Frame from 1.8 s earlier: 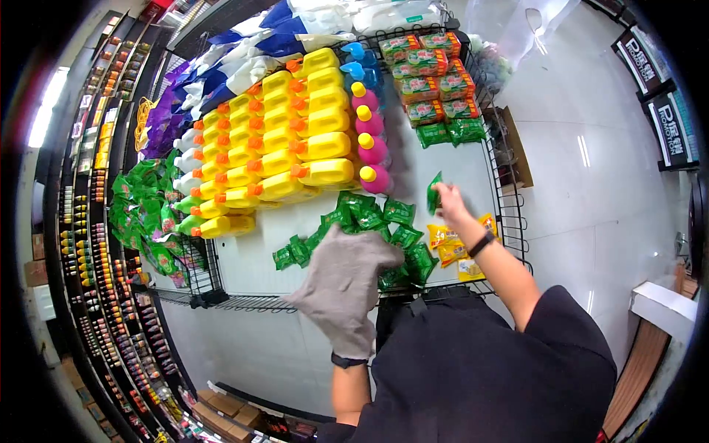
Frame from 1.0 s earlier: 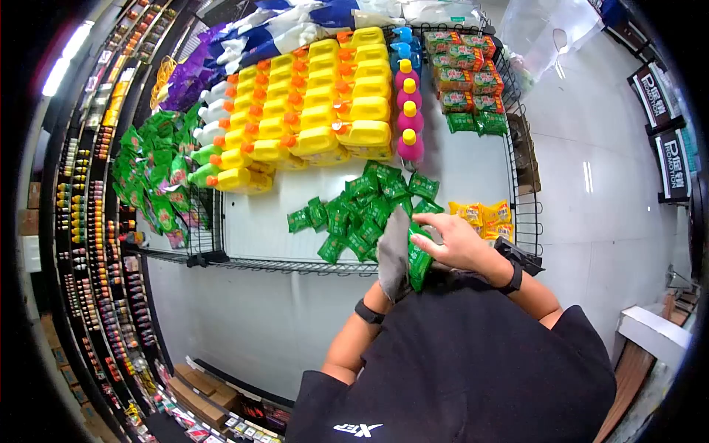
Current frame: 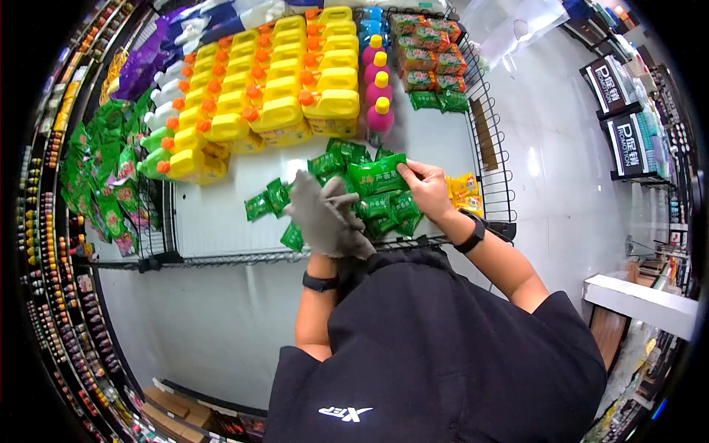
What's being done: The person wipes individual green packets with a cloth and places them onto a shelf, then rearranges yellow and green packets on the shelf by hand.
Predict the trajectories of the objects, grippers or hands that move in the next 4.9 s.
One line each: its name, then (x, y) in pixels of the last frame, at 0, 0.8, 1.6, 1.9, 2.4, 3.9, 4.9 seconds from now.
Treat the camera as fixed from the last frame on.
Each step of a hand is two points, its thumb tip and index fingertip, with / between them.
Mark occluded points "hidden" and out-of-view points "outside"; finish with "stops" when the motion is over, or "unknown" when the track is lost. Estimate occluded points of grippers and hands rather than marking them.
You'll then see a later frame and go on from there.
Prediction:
gray cloth: (327, 216) (329, 199) (336, 178) (353, 188) (368, 209) (365, 194) (349, 179)
green packet: (377, 176) (391, 154) (391, 154) hidden hidden hidden hidden
green packet: (423, 100) (423, 100) (420, 135) (392, 182) (400, 208) hidden hidden
green packet: (452, 100) (452, 100) (452, 100) (452, 100) (452, 100) (452, 100) (410, 133)
left hand: (318, 187)/(328, 183) (306, 174)/(327, 179) (354, 165)/(341, 156) (365, 167)/(375, 163) (389, 197)/(392, 181) (361, 187)/(368, 169) (354, 171)/(353, 160)
right hand: (399, 170)/(395, 168) (426, 124)/(430, 112) (419, 140)/(427, 129) (395, 182)/(396, 173) (397, 208)/(399, 192) (444, 149)/(445, 148) (428, 132)/(430, 127)

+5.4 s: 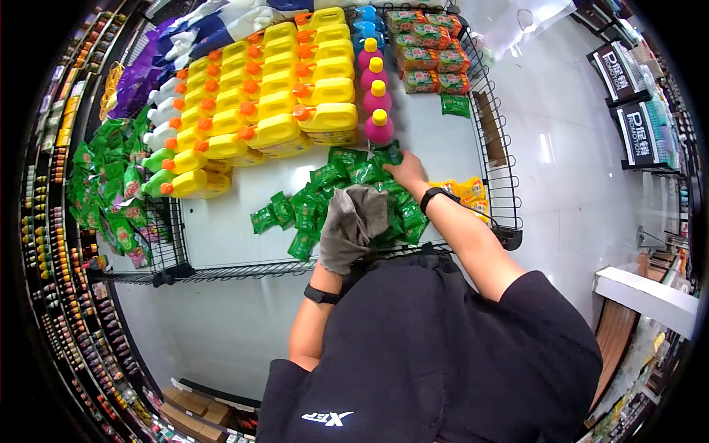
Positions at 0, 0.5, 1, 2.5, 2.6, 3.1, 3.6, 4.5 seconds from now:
gray cloth: (353, 224) (369, 215) (381, 219) (369, 197) (375, 188) (355, 210) (329, 263) (301, 266)
green packet: (389, 156) (395, 210) (413, 214) hidden hidden hidden hidden hidden
green packet: (455, 105) (455, 105) (455, 105) (455, 105) (455, 105) (448, 110) (444, 161) (448, 180)
left hand: (338, 199)/(361, 187) (397, 228)/(398, 197) (399, 205)/(396, 196) (387, 205)/(372, 175) (388, 200)/(376, 170) (380, 211)/(368, 182) (403, 265)/(397, 242) (329, 235)/(305, 196)
right hand: (386, 167)/(400, 154) (390, 239)/(389, 212) (415, 218)/(414, 197) (442, 139)/(447, 132) (448, 126)/(455, 112) (443, 127)/(442, 112) (445, 164)/(443, 156) (440, 203)/(457, 172)

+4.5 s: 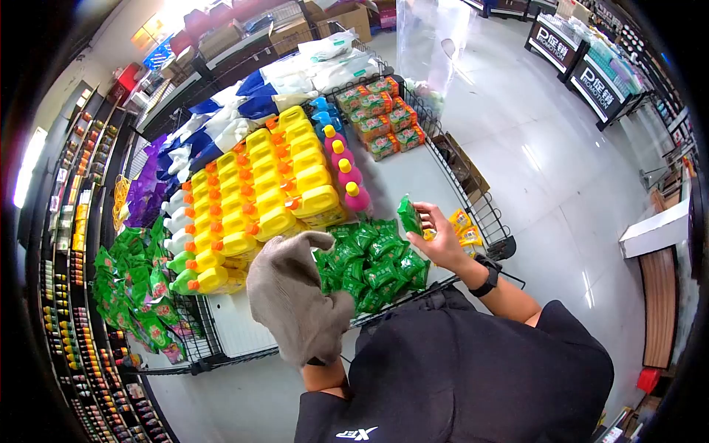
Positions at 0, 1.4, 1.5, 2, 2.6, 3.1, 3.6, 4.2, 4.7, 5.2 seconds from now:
gray cloth: (296, 293) (359, 291) (355, 289) (334, 280) (315, 322) stops
green packet: (410, 216) (373, 287) (371, 283) (370, 269) (417, 212) (417, 205) stops
green packet: hidden hidden hidden hidden (384, 244) (379, 249) (421, 203) (448, 199) stops
green packet: hidden hidden hidden hidden hidden hidden (394, 244) (391, 247) (395, 198) (413, 185)
left hand: (308, 266)/(290, 247) (367, 265)/(365, 272) (361, 263)/(363, 271) (310, 260)/(325, 266) (317, 308)/(313, 320) (310, 305)/(314, 318) stops
right hand: (410, 237)/(415, 207) (380, 300)/(376, 271) (376, 301)/(375, 272) (387, 274)/(391, 265) (430, 206)/(426, 204) (389, 254)/(376, 240) (431, 197)/(431, 200) (401, 245)/(389, 243) (405, 204)/(394, 198) (391, 222)/(380, 213)

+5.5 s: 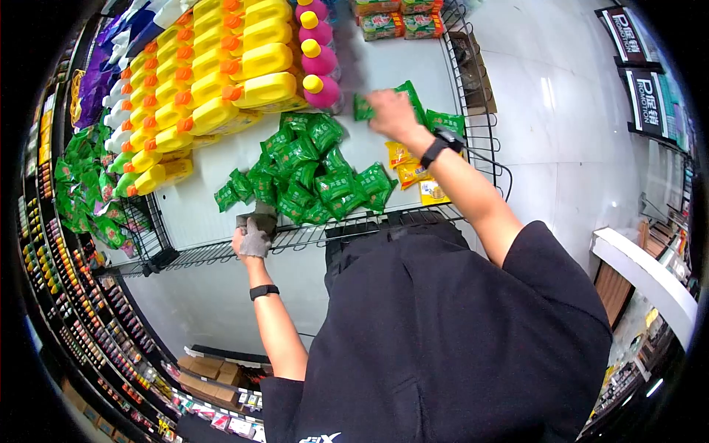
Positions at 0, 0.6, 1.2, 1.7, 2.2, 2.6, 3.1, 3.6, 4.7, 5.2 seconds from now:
green packet: (410, 100) (390, 99) (398, 104) stops
green packet: (368, 107) (445, 97) (443, 100) stops
green packet: (325, 132) (325, 132) (325, 132) (325, 132) (325, 141) (395, 78) (398, 85) stops
green packet: (295, 153) (295, 153) (295, 153) (295, 153) (295, 153) (295, 153) (295, 153) (363, 119) (427, 82) (427, 82)
green packet: hidden hidden hidden hidden hidden (316, 140) (316, 140) (316, 140) (320, 140) (392, 60)
right hand: (379, 115)/(370, 99) (396, 105)/(389, 85) (418, 114)/(422, 98) (374, 132)/(367, 119) (341, 147)/(324, 133) (401, 87)/(394, 72) (304, 161)/(291, 140) (370, 128)/(366, 105) (329, 139)/(324, 133) (405, 59)/(397, 53)

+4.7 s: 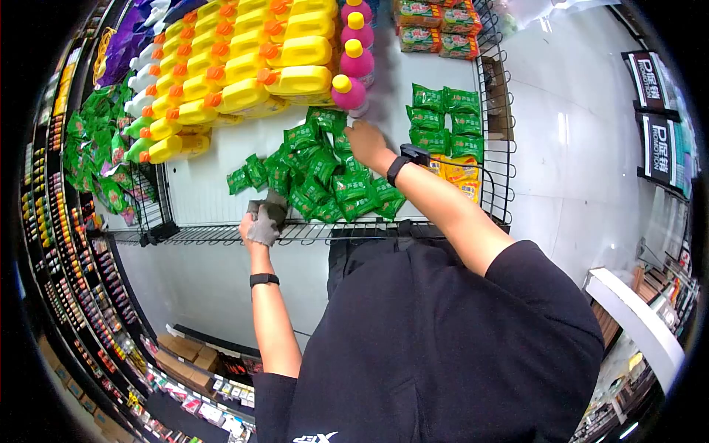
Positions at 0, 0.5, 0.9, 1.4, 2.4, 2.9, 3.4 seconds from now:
green packet: (343, 140) (425, 74) (431, 80) stops
green packet: (327, 119) (327, 119) (327, 119) (324, 118) (363, 131) (456, 77) (462, 76)
right hand: (353, 140)/(349, 133) (438, 75)/(432, 68) (399, 111)/(396, 98) (340, 138)/(335, 126) (378, 137)/(382, 130) (464, 76)/(466, 78) (436, 88)/(441, 70)

